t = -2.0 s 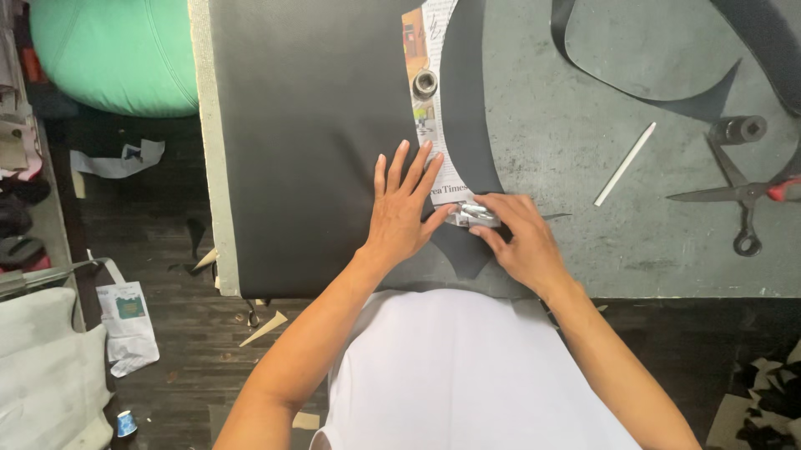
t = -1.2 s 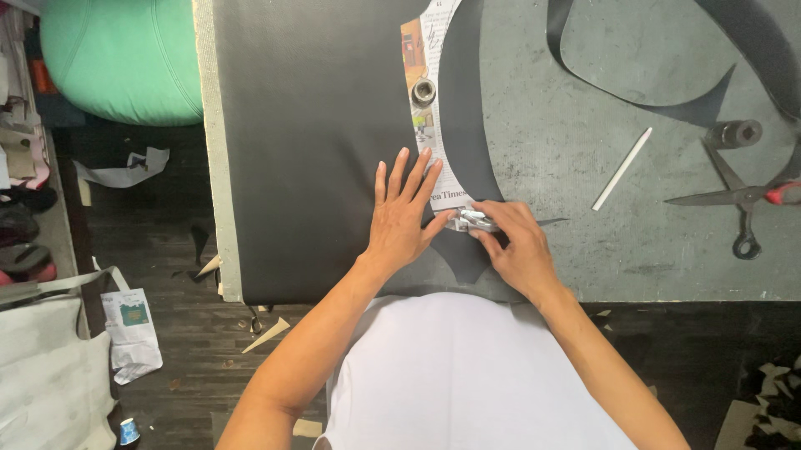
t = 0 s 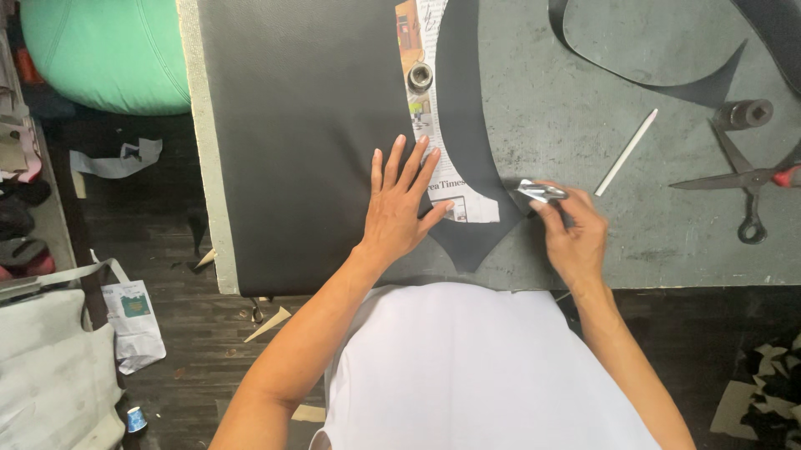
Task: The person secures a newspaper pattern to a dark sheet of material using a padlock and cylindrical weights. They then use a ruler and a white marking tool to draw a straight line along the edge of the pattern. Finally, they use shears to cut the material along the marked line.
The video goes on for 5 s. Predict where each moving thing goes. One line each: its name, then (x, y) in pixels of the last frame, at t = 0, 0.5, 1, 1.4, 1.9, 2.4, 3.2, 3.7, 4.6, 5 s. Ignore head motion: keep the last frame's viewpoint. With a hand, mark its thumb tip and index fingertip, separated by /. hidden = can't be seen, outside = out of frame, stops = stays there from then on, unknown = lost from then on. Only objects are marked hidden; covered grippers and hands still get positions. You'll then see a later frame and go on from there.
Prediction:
small shiny silver padlock: (539, 191) (471, 209) (470, 203) stops
curved newspaper pattern: (424, 119) (424, 119) (424, 119) (421, 105) (421, 91) (417, 89) (417, 72) (418, 76) stops
left hand: (450, 205)/(436, 152) (457, 222)/(436, 149) (375, 72)/(389, 43) (419, 22)/outside outside outside (407, 113)/(410, 31) (427, 139)/(407, 44) (379, 83)/(412, 47) (438, 15)/outside
right hand: (536, 203)/(538, 183) (479, 220)/(475, 193) (708, 169)/(734, 145) (726, 126)/(768, 99) (718, 123)/(756, 98) (716, 118)/(757, 92) (537, 93)/(551, 50) (419, 85)/(410, 49) (710, 104)/(730, 82) (755, 110)/(778, 89)

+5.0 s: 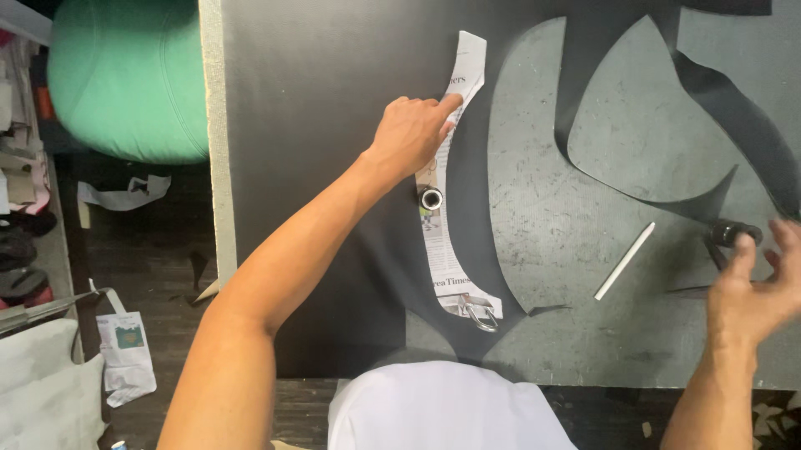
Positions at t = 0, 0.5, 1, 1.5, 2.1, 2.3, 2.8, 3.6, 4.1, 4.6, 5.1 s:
black cylindrical socket weight: (735, 234) (735, 234) (735, 234) (735, 234) (751, 231) (704, 154) (461, 54) (462, 37) stops
white marking pen: (625, 260) (625, 260) (625, 260) (625, 260) (625, 260) (625, 260) (625, 260) (625, 260) (625, 260) outside outside
left hand: (451, 126)/(452, 103) (444, 115)/(457, 96) (445, 107)/(468, 80) (450, 112)/(481, 73) (449, 112)/(480, 73) (444, 111)/(476, 38) (442, 112)/outside (466, 70)/(469, 6) (469, 62)/(457, 8) (359, 250)/(331, 230) (447, 320)/(433, 308)
right hand: (747, 244)/(768, 230) (473, 56)/(470, 1) (469, 33)/(464, 12) (711, 210)/(722, 197) (731, 222)/(756, 222) (698, 161)/(719, 152) (463, 74)/(472, 31) (573, 226)/(589, 195) (625, 253)/(646, 236) outside outside

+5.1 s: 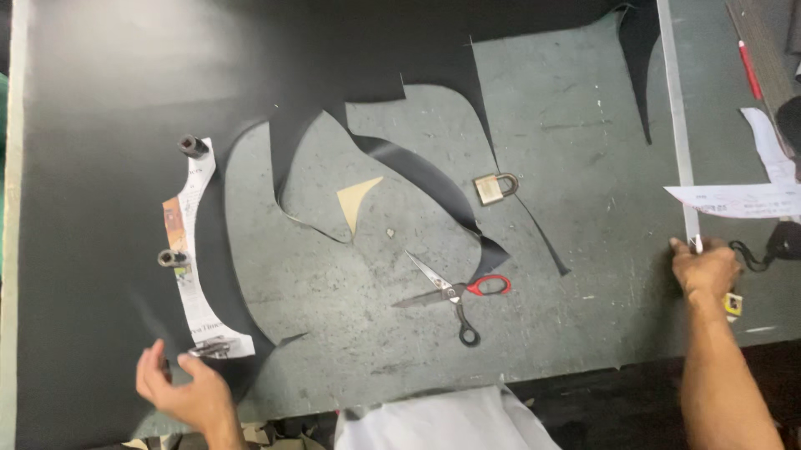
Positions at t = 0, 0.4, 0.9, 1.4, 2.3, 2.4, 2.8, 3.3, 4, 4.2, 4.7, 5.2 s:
white marking pen: (697, 246) (665, 322) (623, 422) outside outside outside outside outside outside (288, 449) (277, 448) (257, 440)
long metal ruler: (677, 125) (672, 218) (650, 395) (456, 256) (257, 301) (261, 302) (262, 305) (282, 302) (259, 294) (262, 295) (258, 294) (254, 292)
left hand: (184, 360)/(163, 349) (199, 343)/(179, 326) (144, 327)/(136, 309) (132, 225)/(137, 214) (231, 214)/(203, 165) (239, 220)/(207, 166) (242, 219)/(210, 168) unknown
right hand: (670, 240)/(698, 242) (660, 249)/(687, 261) (633, 342)/(635, 363) (439, 449)/outside (294, 432)/(300, 442) (294, 432)/(300, 442) (291, 433)/(296, 444) (290, 433)/(296, 444) (286, 433)/(292, 442) (286, 431)/(296, 436) (276, 431)/(293, 420) (259, 427)/(276, 406)

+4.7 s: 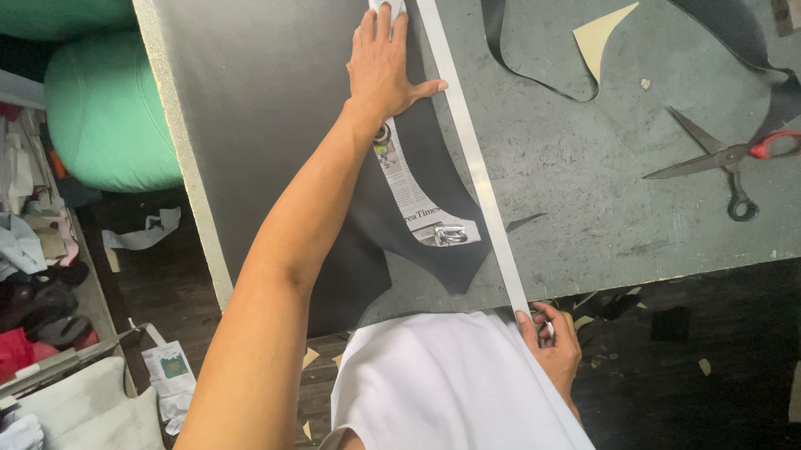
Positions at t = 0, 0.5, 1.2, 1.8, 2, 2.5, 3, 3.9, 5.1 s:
long metal ruler: (479, 175) (479, 171) (480, 178) (481, 180) (481, 178) (481, 178) (476, 167) (468, 140) (470, 140)
right hand: (519, 316)/(533, 305) (508, 312)/(527, 291) (508, 312)/(524, 288) (509, 312)/(523, 291) (509, 312)/(523, 290) (510, 310)/(523, 289) (510, 310)/(525, 289) (513, 313)/(529, 293) (513, 309)/(527, 287)

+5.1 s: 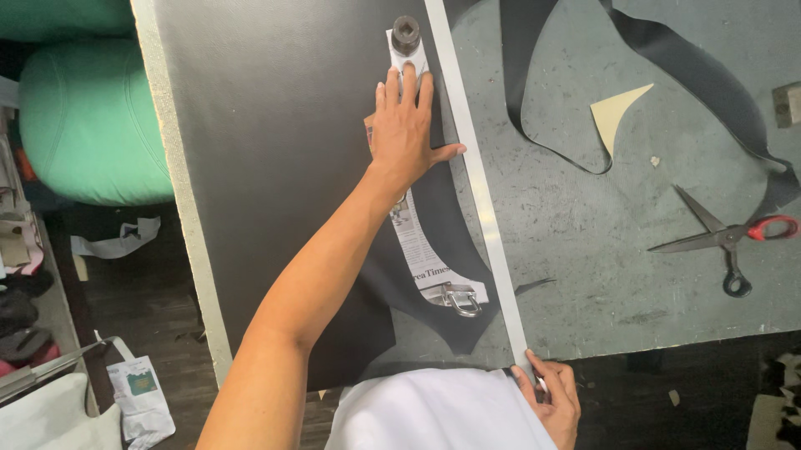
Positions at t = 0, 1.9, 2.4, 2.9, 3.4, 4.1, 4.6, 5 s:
white marking pen: (542, 385) (543, 389) (544, 390) (585, 367) (525, 345) (525, 345) (543, 343) (520, 340)
long metal ruler: (483, 202) (493, 247) (494, 248) (494, 248) (494, 249) (493, 245) (492, 244) (498, 259)
right hand: (514, 371)/(529, 350) (514, 376)/(529, 355) (514, 377)/(530, 355) (569, 369)/(572, 341) (507, 349)/(521, 321) (508, 347)/(519, 320) (537, 354)/(542, 328) (517, 349)/(517, 319)

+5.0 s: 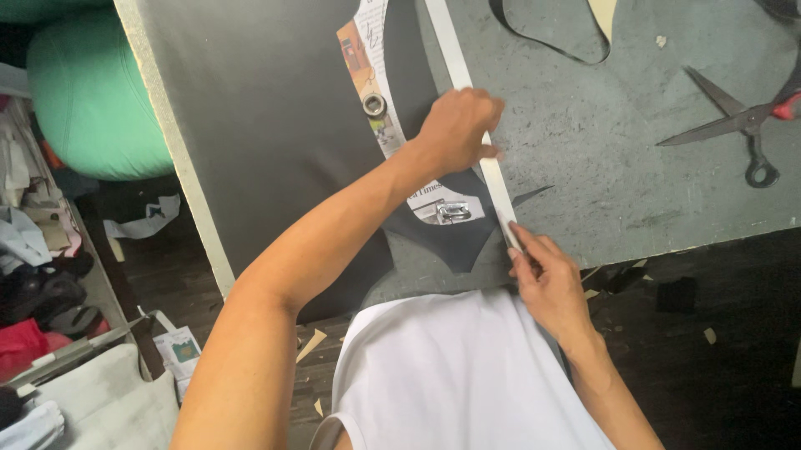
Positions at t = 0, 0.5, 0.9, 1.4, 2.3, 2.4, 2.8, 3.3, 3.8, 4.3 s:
white marking pen: (516, 244) (496, 218) (511, 182) (535, 126) outside outside outside outside outside outside
long metal ruler: (489, 165) (492, 169) (492, 174) (491, 174) (460, 79) (460, 79) (462, 82) (459, 84) (459, 85) (470, 96)
left hand: (494, 155)/(482, 127) (485, 172)/(481, 138) (483, 172)/(482, 135) (485, 170)/(489, 109) (480, 169)/(457, 68) (480, 170)/(456, 68) (483, 169)/(457, 67) (483, 172)/(456, 81) (482, 168)/(459, 74) (478, 167)/(458, 57)
right hand: (513, 253)/(512, 223) (497, 233)/(493, 207) (497, 235)/(493, 211) (534, 161)/(539, 131) (426, 7)/outside (427, 7)/outside (428, 7)/outside (394, 30)/outside outside outside

